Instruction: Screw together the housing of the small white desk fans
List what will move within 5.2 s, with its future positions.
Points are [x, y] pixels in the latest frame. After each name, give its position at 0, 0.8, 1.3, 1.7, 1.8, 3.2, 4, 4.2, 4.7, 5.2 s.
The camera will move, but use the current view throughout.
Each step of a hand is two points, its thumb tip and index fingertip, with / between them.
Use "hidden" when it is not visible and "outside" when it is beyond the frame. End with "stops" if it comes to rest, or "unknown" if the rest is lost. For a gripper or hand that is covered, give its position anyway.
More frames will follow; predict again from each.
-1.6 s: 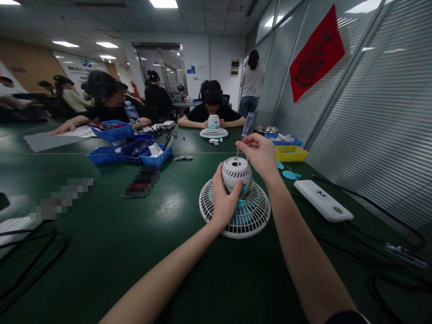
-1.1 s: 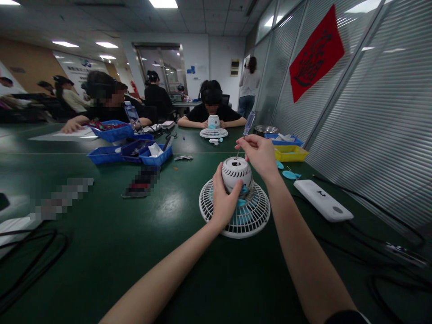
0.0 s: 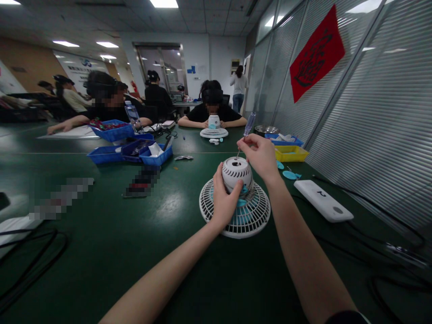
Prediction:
screwdriver with clear purple handle: [246, 133] [245, 134] [244, 134] [245, 134] [245, 134] [246, 134] [247, 134] [251, 135] [256, 134] [259, 135]
left hand: [239, 180]/[224, 162] [239, 180]/[224, 162] [239, 180]/[224, 162] [239, 181]/[223, 163] [239, 181]/[223, 163] [239, 180]/[223, 163] [239, 180]/[224, 162] [239, 180]/[223, 162] [228, 169]/[222, 159] [239, 192]/[237, 195]
right hand: [237, 142]/[238, 147] [239, 141]/[236, 145] [234, 143]/[238, 148] [238, 142]/[236, 147] [239, 142]/[235, 146] [238, 141]/[239, 147] [240, 141]/[237, 147] [243, 141]/[241, 149] [250, 141]/[250, 149] [252, 140]/[252, 149]

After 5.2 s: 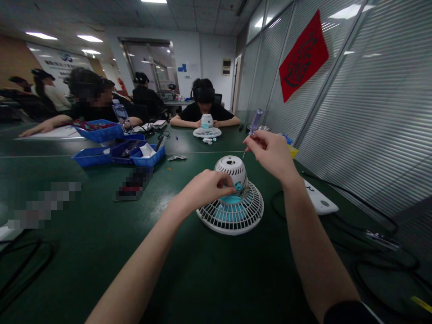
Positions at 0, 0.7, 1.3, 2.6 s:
screwdriver with clear purple handle: [251, 134] [252, 143] [245, 150] [247, 152]
round turquoise fan cap: [231, 199] [228, 175] [228, 165] [231, 162]
left hand: [233, 190]/[232, 193] [223, 169]/[221, 176] [222, 155]/[215, 170] [217, 169]/[225, 164]
right hand: [245, 140]/[245, 148] [240, 142]/[238, 151] [233, 162]/[244, 160] [235, 158]/[243, 159]

